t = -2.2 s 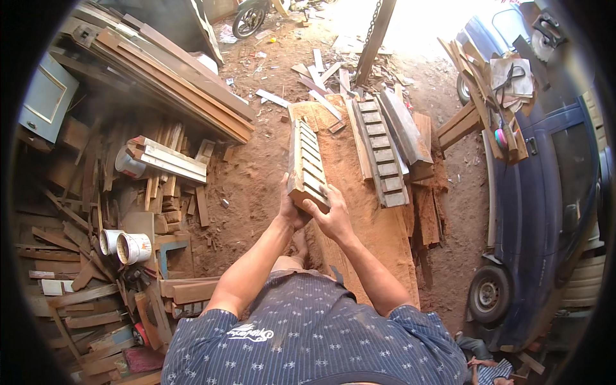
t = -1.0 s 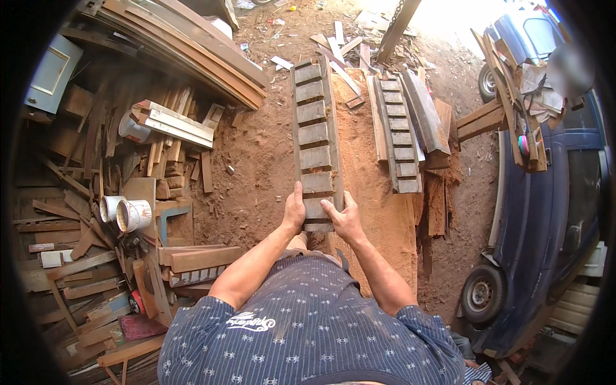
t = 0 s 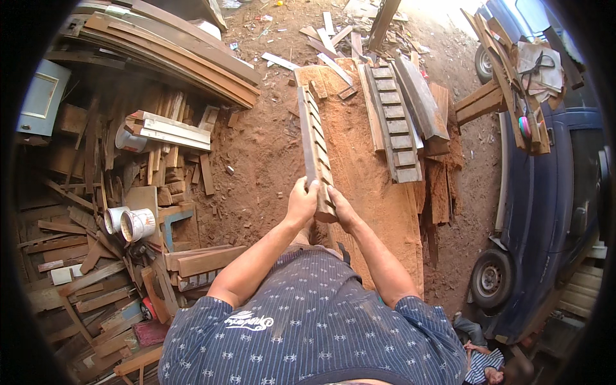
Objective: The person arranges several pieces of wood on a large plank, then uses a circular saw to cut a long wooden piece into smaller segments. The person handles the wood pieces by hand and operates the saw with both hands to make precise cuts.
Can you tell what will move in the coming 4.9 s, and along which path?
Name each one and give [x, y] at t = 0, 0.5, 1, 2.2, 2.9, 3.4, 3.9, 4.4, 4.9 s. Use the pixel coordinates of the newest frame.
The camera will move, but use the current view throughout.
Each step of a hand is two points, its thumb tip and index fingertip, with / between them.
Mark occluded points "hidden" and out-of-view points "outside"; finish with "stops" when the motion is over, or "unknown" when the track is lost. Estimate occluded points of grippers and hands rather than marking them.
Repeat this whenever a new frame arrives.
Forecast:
slatted wooden louver panel: [316, 152] [332, 130] [326, 146] [330, 159] [349, 135] [348, 136] [325, 165] [323, 144] [322, 139]
left hand: [314, 180]/[312, 178] [326, 132]/[329, 121] [316, 141]/[331, 148] [312, 171]/[324, 172] [338, 125]/[346, 119] [324, 127]/[335, 123] [318, 195]/[318, 194] [269, 201]/[263, 198] [244, 203]/[242, 206]
right hand: [329, 187]/[322, 187] [354, 132]/[324, 138] [345, 159]/[327, 165] [349, 184]/[336, 186] [372, 144]/[354, 139] [368, 147]/[350, 145] [332, 199]/[341, 199] [333, 198]/[346, 193] [330, 190]/[342, 187]

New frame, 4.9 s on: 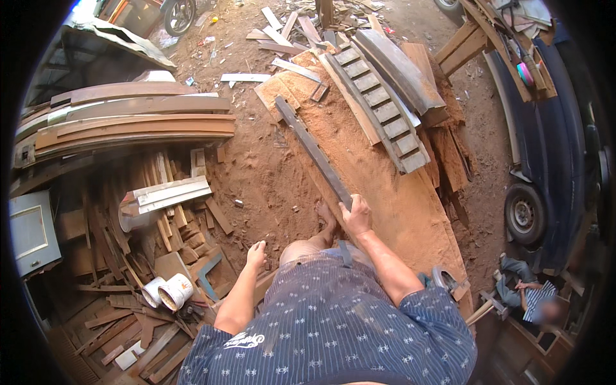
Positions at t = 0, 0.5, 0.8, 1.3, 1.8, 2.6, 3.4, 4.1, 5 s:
teal and silver circular saw: [440, 283] [440, 283] [440, 283] [440, 283] [440, 283] [440, 283] [436, 287] [464, 304] [401, 295]
left hand: [264, 241]/[263, 242] [293, 117]/[293, 112] [291, 111]/[290, 109] [281, 122]/[281, 132] [282, 141]/[285, 140] [295, 138]/[288, 135] [249, 230]/[245, 227] [350, 230]/[349, 221] [344, 250]/[342, 243]
right hand: [342, 205]/[353, 197] [369, 231]/[380, 222] [404, 274]/[414, 269] [406, 270]/[414, 265] [382, 280]/[387, 281] [372, 268]/[375, 271] [409, 280]/[419, 281] [444, 295]/[447, 294] [385, 312]/[392, 300]

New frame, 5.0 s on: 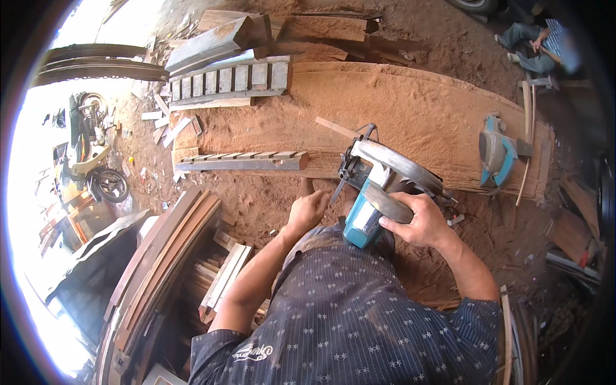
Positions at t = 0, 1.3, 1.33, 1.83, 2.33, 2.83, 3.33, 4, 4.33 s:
teal and silver circular saw: [385, 188] [322, 186] [321, 186] [309, 186] [309, 186] [296, 184] [283, 186] [263, 185] [259, 183]
left hand: [324, 195]/[322, 190] [302, 179]/[299, 178] [302, 179]/[299, 178] [291, 178]/[290, 179] [292, 179]/[289, 178] [281, 180]/[279, 179] [268, 179]/[269, 179] [251, 181]/[252, 180] [242, 181]/[244, 179]
right hand: [384, 223]/[385, 202] [335, 214]/[337, 199] [334, 214]/[336, 199] [319, 210]/[323, 197] [321, 211]/[323, 198] [311, 213]/[313, 200] [294, 211]/[298, 200] [270, 212]/[276, 200] [260, 213]/[264, 200]

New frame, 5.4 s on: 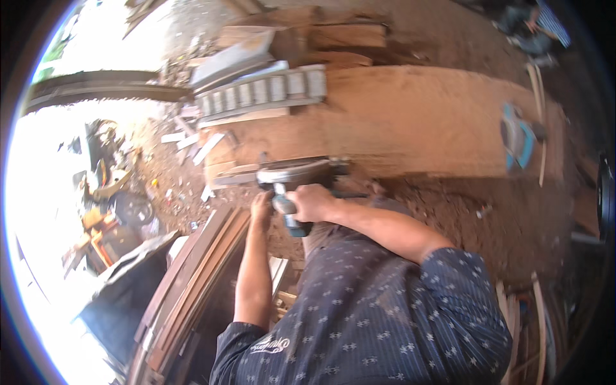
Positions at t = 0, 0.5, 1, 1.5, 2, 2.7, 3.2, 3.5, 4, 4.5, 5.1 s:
teal and silver circular saw: [296, 188] [297, 187] [281, 188] [263, 188] [248, 190] [235, 188] [224, 190] [217, 193] [239, 181] [256, 174] [261, 172]
left hand: [271, 196]/[273, 194] [277, 185]/[281, 186] [263, 188]/[267, 187] [249, 189]/[251, 189] [235, 190]/[239, 189] [222, 191]/[227, 192] [213, 192]/[216, 192] [206, 194]/[209, 194] [224, 189]/[218, 183] [271, 193]/[260, 179] [282, 189]/[281, 187]
right hand: [294, 215]/[294, 202] [299, 207]/[299, 199] [280, 209]/[280, 200] [262, 209]/[260, 200] [243, 209]/[245, 200] [230, 209]/[231, 201] [218, 209]/[219, 201] [210, 210]/[211, 203] [240, 199]/[239, 191] [288, 182]/[292, 170] [298, 164]/[300, 155]

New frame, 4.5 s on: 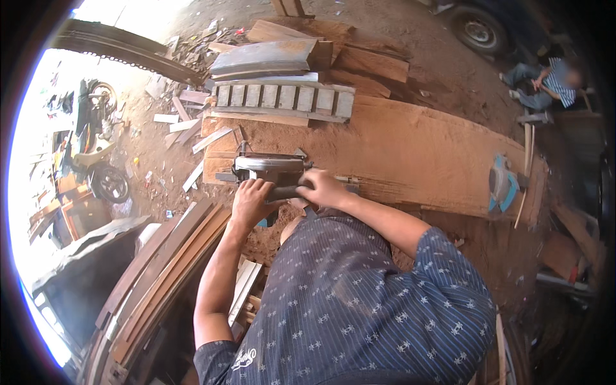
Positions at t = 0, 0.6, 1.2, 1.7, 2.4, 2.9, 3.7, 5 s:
teal and silver circular saw: [269, 179] [270, 177] [269, 179] [269, 177] [269, 177] [268, 178] [267, 178] [254, 182]
left hand: [281, 200]/[273, 184] [289, 198]/[287, 195] [288, 204]/[288, 197] [287, 206]/[289, 195] [289, 203]/[289, 198] [283, 204]/[288, 194] [281, 204]/[285, 193] [259, 211]/[272, 193]
right hand: [300, 193]/[304, 181] [307, 176]/[309, 167] [307, 179]/[312, 179] [309, 178]/[313, 172] [296, 180]/[300, 175] [297, 185]/[308, 180] [296, 185]/[305, 178] [301, 187]/[299, 162]

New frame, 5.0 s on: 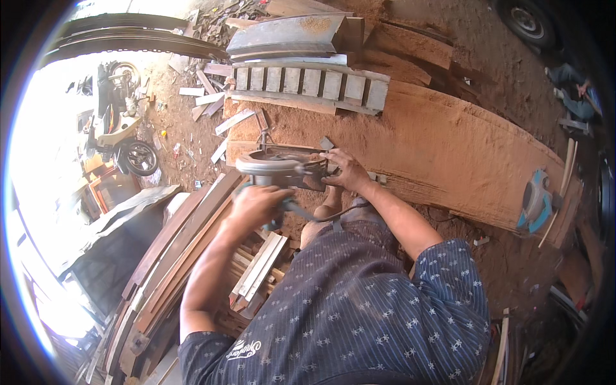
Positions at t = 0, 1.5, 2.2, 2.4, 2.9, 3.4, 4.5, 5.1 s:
teal and silver circular saw: [273, 178] [296, 175] [297, 174] [298, 173] [298, 173] [295, 173] [313, 183] [443, 249]
left hand: [277, 211]/[291, 192] [326, 204]/[323, 199] [324, 197]/[323, 199] [324, 198]/[322, 198] [331, 204]/[328, 200] [314, 207]/[315, 194] [282, 179]/[283, 173] [421, 227]/[414, 222]
right hand: [325, 181]/[323, 154] [344, 174]/[342, 164] [335, 173]/[338, 165] [341, 155]/[337, 173] [343, 154]/[341, 168] [344, 168]/[351, 166] [296, 221]/[305, 202] [439, 289]/[446, 274]

